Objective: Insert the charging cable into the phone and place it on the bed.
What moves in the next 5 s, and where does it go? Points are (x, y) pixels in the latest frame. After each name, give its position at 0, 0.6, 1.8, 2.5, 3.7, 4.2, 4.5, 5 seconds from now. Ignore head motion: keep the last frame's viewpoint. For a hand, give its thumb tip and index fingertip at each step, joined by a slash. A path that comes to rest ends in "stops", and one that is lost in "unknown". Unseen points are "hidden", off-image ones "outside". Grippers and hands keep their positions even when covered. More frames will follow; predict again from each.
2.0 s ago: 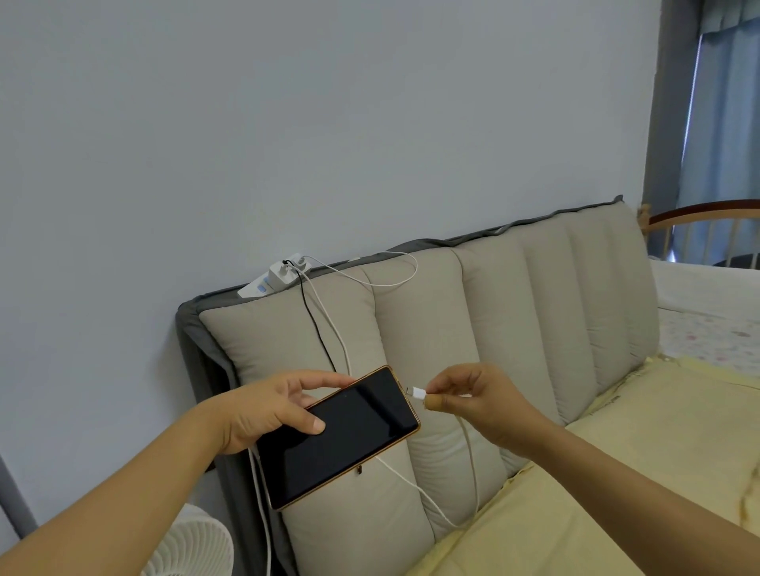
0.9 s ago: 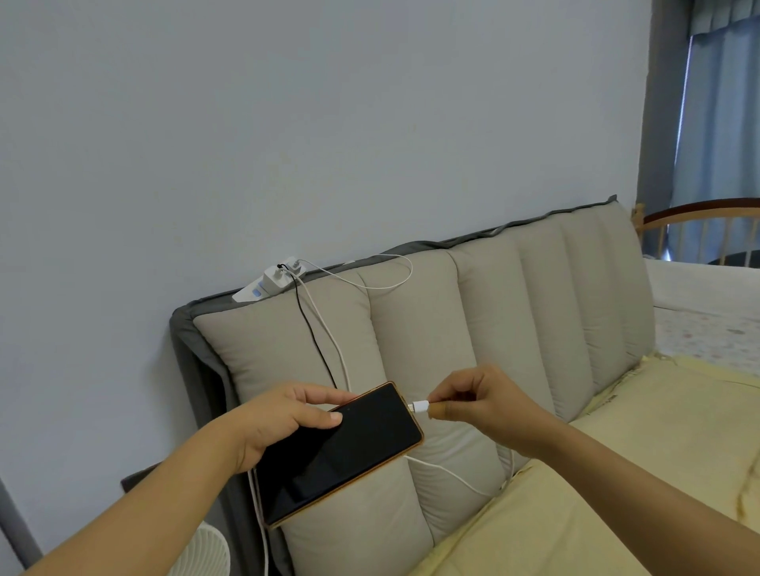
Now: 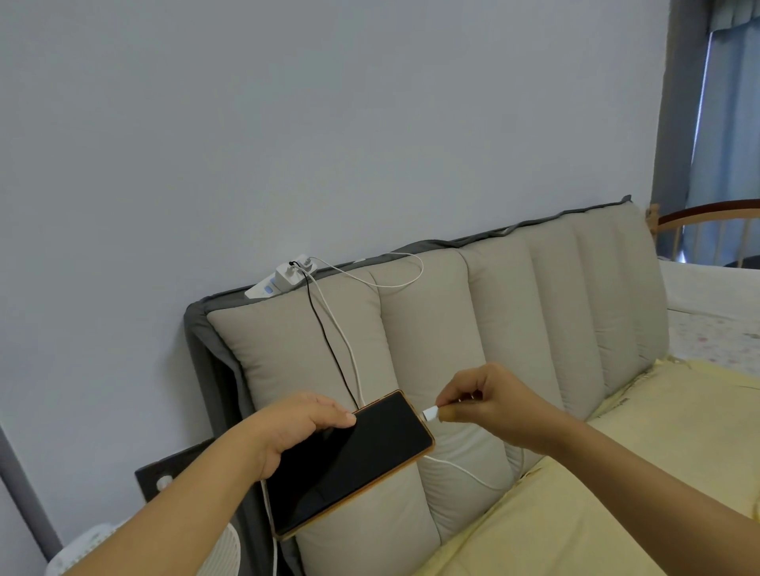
smartphone with orange case: (349, 463) (369, 444) (358, 438) (361, 436) (364, 431) (362, 430) (362, 429) (368, 429)
left hand: (355, 428)/(356, 438) (346, 445)/(353, 406) (338, 418)/(336, 404) (341, 418)/(344, 394) (342, 414)/(346, 386) (339, 414)/(343, 383) (338, 412)/(342, 383) (344, 413)/(346, 384)
right hand: (438, 412)/(431, 412) (455, 400)/(449, 398) (445, 405)/(439, 406) (449, 404)/(441, 402) (451, 396)/(445, 398) stops

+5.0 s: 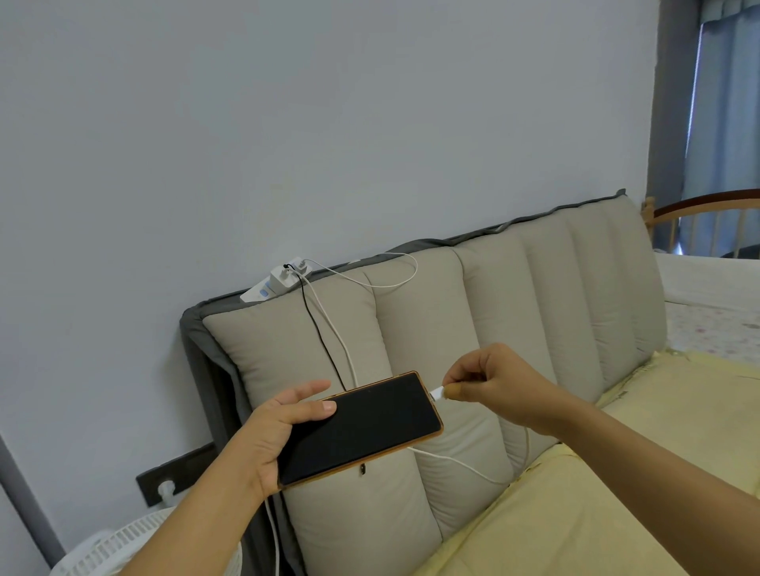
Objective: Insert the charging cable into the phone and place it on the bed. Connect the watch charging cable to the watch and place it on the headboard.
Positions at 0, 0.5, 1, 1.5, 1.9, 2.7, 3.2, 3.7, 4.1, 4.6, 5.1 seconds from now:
smartphone with orange case: (360, 429) (365, 436) (375, 440) (377, 436) (403, 469) outside stops
white phone charging cable: (432, 455) (434, 462) (432, 468) (436, 463) (466, 494) (392, 455) (372, 442) stops
left hand: (336, 414)/(338, 384) (342, 420)/(343, 391) (350, 423)/(351, 398) (355, 421)/(354, 396) (380, 451)/(372, 431) outside outside/(480, 552) outside/(661, 489) outside unknown
right hand: (444, 391)/(440, 393) (448, 401)/(443, 404) (454, 400)/(450, 402) (450, 400)/(447, 403) (474, 424)/(467, 406) outside/(523, 574) outside/(561, 551) outside unknown

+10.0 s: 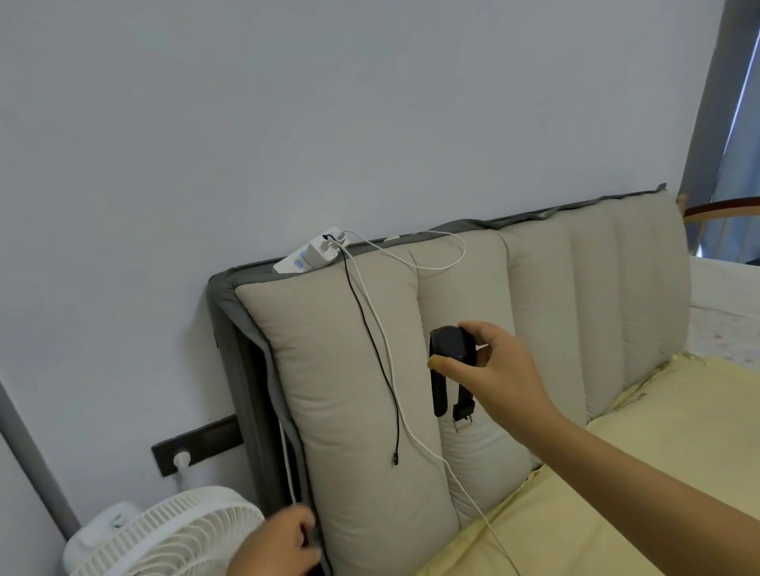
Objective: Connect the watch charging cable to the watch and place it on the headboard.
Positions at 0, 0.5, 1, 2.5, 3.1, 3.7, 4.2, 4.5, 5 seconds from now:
black smartwatch: hidden (453, 353) (442, 317) (385, 311) (357, 307) (366, 370) (377, 419) (372, 415) (357, 358)
black watch charging cable: (373, 341) (373, 341) (373, 341) (373, 341) (373, 341) (373, 341) (373, 341) (374, 366) (373, 327)

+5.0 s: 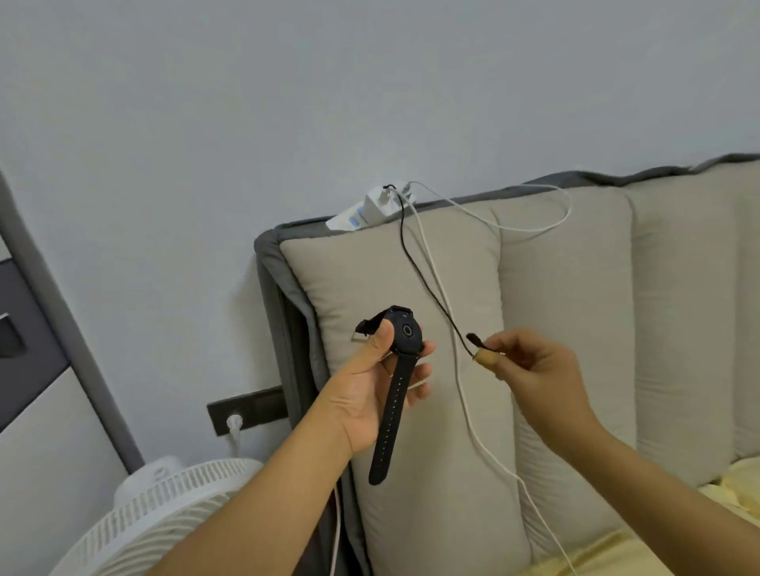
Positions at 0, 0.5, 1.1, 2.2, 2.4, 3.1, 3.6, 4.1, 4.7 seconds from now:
black smartwatch: (404, 331) (387, 180) (441, 134) (440, 134) (438, 134) (467, 141) (467, 146) (469, 149) (475, 158)
black watch charging cable: (425, 285) (446, 268) (498, 218) (483, 221) (485, 223) (499, 221) (502, 224) (508, 226) (497, 243)
left hand: (398, 337)/(434, 339) (372, 164)/(439, 200) (425, 107)/(496, 166) (419, 85)/(495, 172) (418, 90)/(492, 174) (453, 103)/(518, 182) (453, 105)/(513, 183) (458, 113)/(517, 183) (466, 119)/(516, 194)
right hand: (478, 356)/(483, 354) (457, 183)/(457, 174) (500, 133)/(492, 121) (476, 127)/(467, 112) (477, 131)/(471, 116) (486, 131)/(482, 112) (491, 135)/(484, 117) (496, 138)/(490, 121) (494, 151)/(492, 131)

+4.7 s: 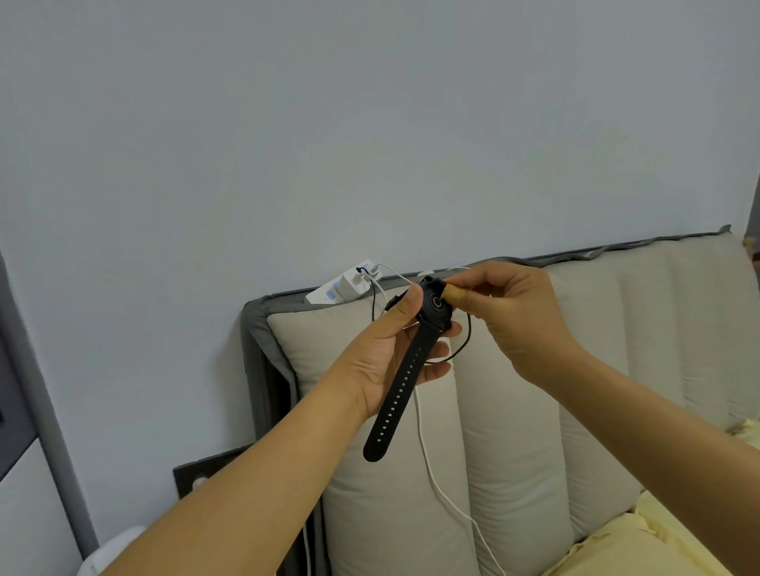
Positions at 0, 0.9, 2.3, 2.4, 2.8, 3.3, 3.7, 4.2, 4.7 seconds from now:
black smartwatch: (435, 303) (432, 299) (440, 310) (441, 311) (439, 314) (440, 315) (444, 319) (453, 309) (465, 311)
black watch charging cable: (449, 359) (455, 351) (420, 387) (418, 393) (418, 396) (417, 393) (417, 394) (412, 399) (420, 401)
left hand: (431, 299)/(460, 315) (427, 288)/(462, 312) (465, 285)/(450, 314) (465, 284)/(447, 316) (468, 292)/(440, 316) (470, 295)/(437, 314) (483, 304)/(435, 320) (486, 315)/(434, 323) (489, 317)/(442, 324)
right hand: (445, 290)/(444, 283) (445, 285)/(444, 278) (459, 301)/(455, 296) (460, 309)/(451, 300) (451, 309)/(451, 307) (453, 309)/(452, 308) (455, 311)/(455, 313) (460, 319)/(459, 314) (469, 321)/(471, 319)

